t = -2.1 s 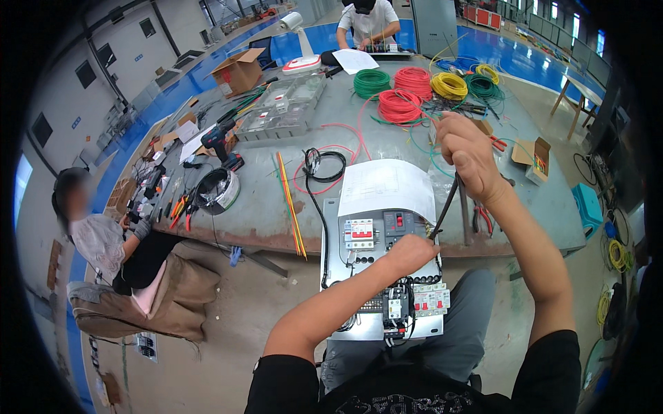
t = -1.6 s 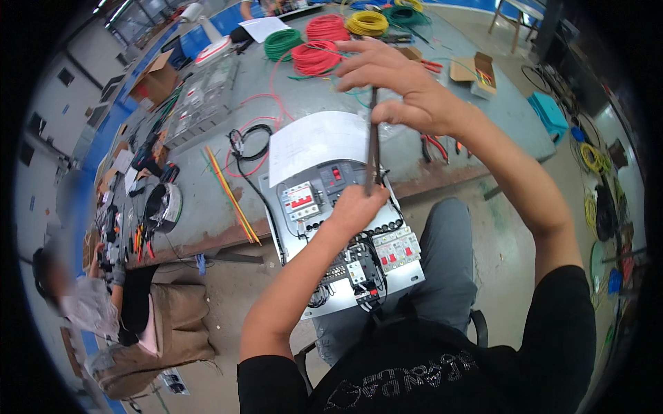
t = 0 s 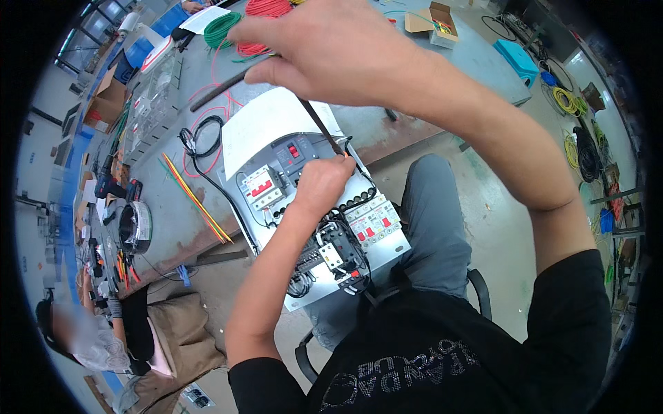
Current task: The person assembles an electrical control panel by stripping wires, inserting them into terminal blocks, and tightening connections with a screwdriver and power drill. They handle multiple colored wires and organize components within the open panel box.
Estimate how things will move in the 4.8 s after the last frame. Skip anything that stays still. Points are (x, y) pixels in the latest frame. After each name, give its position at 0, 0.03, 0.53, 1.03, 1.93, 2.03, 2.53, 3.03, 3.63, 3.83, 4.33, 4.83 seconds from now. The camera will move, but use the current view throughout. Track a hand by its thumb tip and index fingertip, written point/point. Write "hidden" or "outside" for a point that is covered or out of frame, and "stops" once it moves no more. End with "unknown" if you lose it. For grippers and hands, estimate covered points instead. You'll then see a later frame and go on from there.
black T-handle socket wrench: (314, 116) (314, 115) (318, 134) (367, 7) (456, 73) (447, 67) stops
left hand: (341, 172)/(344, 169) (341, 172)/(344, 169) (336, 169)/(337, 168) (299, 181)/(295, 175) (257, 242)/(254, 237) (255, 247)/(252, 243) (251, 246)/(249, 243) (221, 237)/(231, 245) (219, 239)/(228, 239) (221, 237)/(228, 237) (222, 239)/(223, 243) (237, 233)/(243, 234)
right hand: (262, 76)/(264, 46) (263, 75)/(270, 42) (265, 71)/(261, 57) outside (476, 85)/(474, 96) (487, 89)/(484, 96) (438, 156)/(438, 164) (424, 165)/(428, 170) stops

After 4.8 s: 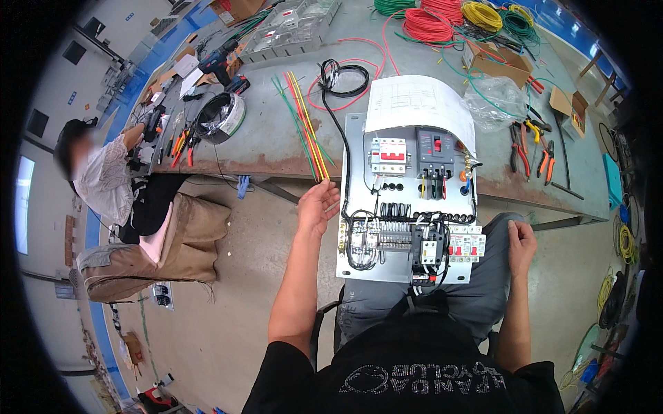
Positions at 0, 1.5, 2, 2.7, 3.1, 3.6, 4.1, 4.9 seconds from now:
pair of yellow wires: (309, 128) (308, 126) (341, 149) (363, 114) (383, 136) (381, 139) (361, 133) (363, 132)
left hand: (327, 180)/(331, 185) (312, 174)/(321, 182) (382, 235)/(392, 250) (403, 154)/(412, 177) (400, 149)/(409, 174) (409, 163)/(413, 186) (402, 160)/(409, 184) (411, 158)/(416, 185)
right hand: (513, 223)/(513, 226) (519, 216)/(515, 216) (367, 212)/(377, 232) (429, 206)/(407, 224) (453, 245)/(434, 237) (448, 252)/(436, 243) (452, 236)/(431, 233) (451, 231)/(432, 236)

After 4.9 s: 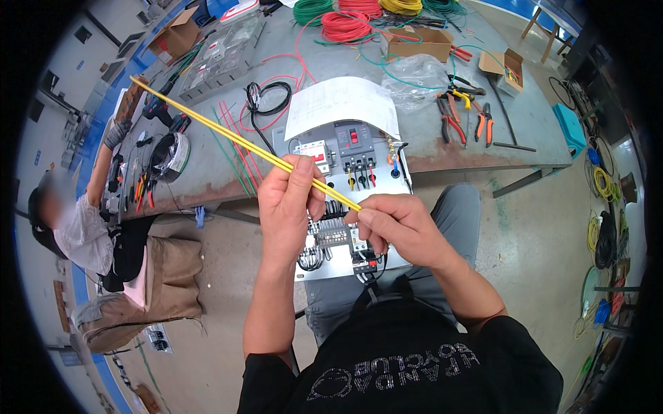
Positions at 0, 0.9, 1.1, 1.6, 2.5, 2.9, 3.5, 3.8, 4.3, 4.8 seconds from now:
pair of yellow wires: (249, 146) (359, 194) (354, 186) (304, 197) (312, 173) (312, 192) (315, 195) (306, 190) (309, 196) (308, 198)
left hand: (301, 156)/(316, 179) (352, 205)/(357, 188) (339, 188)/(356, 198) (329, 135)/(334, 160) (323, 149)/(340, 152) (318, 161)/(339, 157) (322, 164)/(341, 164) (311, 158)/(331, 156) (314, 163)/(333, 160) (311, 158)/(331, 158)
right hand: (365, 213)/(350, 222) (395, 206)/(384, 199) (371, 181)/(346, 157) (343, 111)/(326, 119) (377, 61)/(359, 68) (338, 120)/(326, 76) (333, 130)/(325, 91) (338, 121)/(327, 78) (338, 125)/(329, 78) (327, 123)/(316, 90)

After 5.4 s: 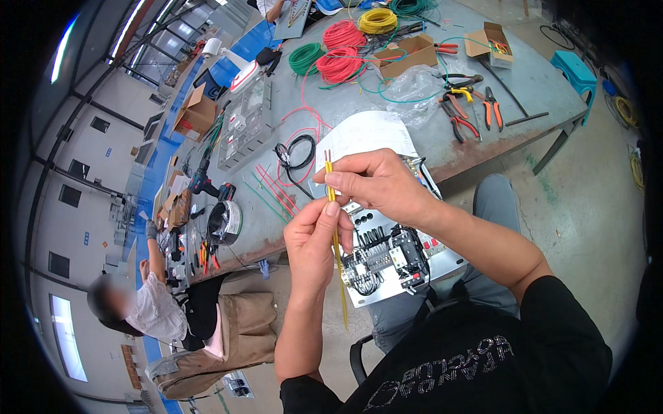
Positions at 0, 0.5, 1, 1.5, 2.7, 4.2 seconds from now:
pair of yellow wires: (336, 238) (335, 223) (337, 226) (333, 201) (336, 207) (351, 194)
orange-handled wire stripper: (492, 108) (492, 108) (492, 108) (492, 108) (492, 108) (513, 112)
left hand: (331, 205)/(346, 200) (336, 204)/(347, 202) (335, 205)/(348, 201) (332, 210)/(335, 195) (336, 212)/(347, 197) (352, 200)/(363, 190)
right hand: (328, 178)/(318, 180) (332, 172)/(320, 186) (332, 171)/(322, 185) (340, 174)/(320, 196) (337, 178)/(320, 190) (500, 93)/(504, 99)

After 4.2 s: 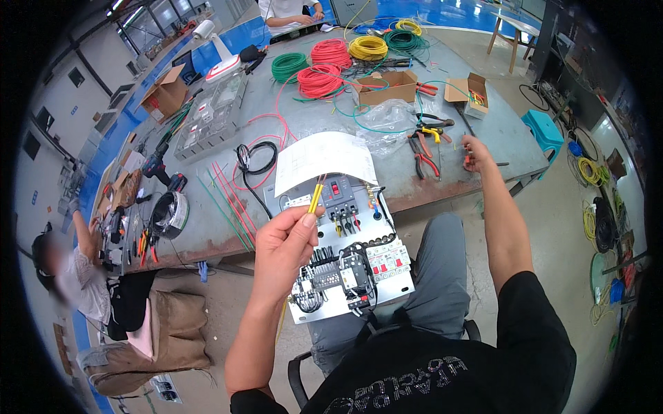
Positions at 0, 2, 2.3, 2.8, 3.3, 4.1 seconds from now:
orange-handled wire stripper: (469, 158) (357, 195) (356, 196) (352, 196) (360, 188) (454, 158)
right hand: (461, 140)/(463, 146) (349, 204)/(343, 185) (348, 206)/(341, 186) (345, 212)/(346, 193) (349, 206)/(364, 198) (315, 197)/(293, 200)

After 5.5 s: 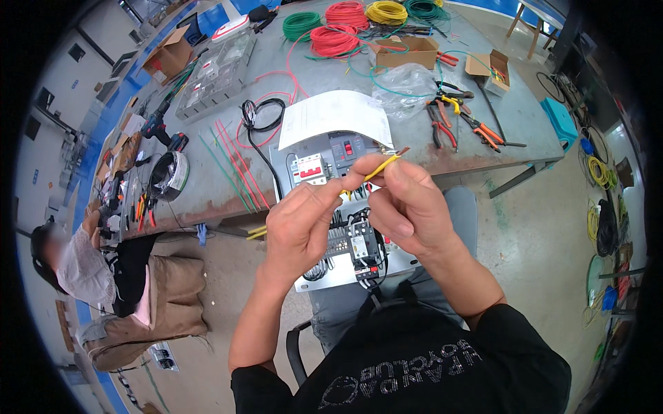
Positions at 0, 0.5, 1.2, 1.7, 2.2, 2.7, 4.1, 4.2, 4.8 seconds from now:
pair of yellow wires: (345, 193) (322, 206) (275, 199) (283, 180) (286, 149) (304, 139) (290, 184) (291, 185) (282, 232)
left hand: (334, 201)/(343, 179) (325, 215)/(344, 189) (318, 224)/(317, 205) (320, 213)/(317, 210) (337, 215)/(322, 184) (366, 231)/(362, 204) (332, 241)/(343, 230) (332, 242)/(342, 229) (331, 279)/(341, 262)
right hand: (394, 161)/(353, 165) (404, 182)/(361, 192) (399, 207)/(374, 232) (379, 221)/(363, 241) (364, 207)/(350, 227) (356, 217)/(338, 222) (375, 225)/(360, 249) (375, 225)/(361, 250) (366, 256)/(357, 280)

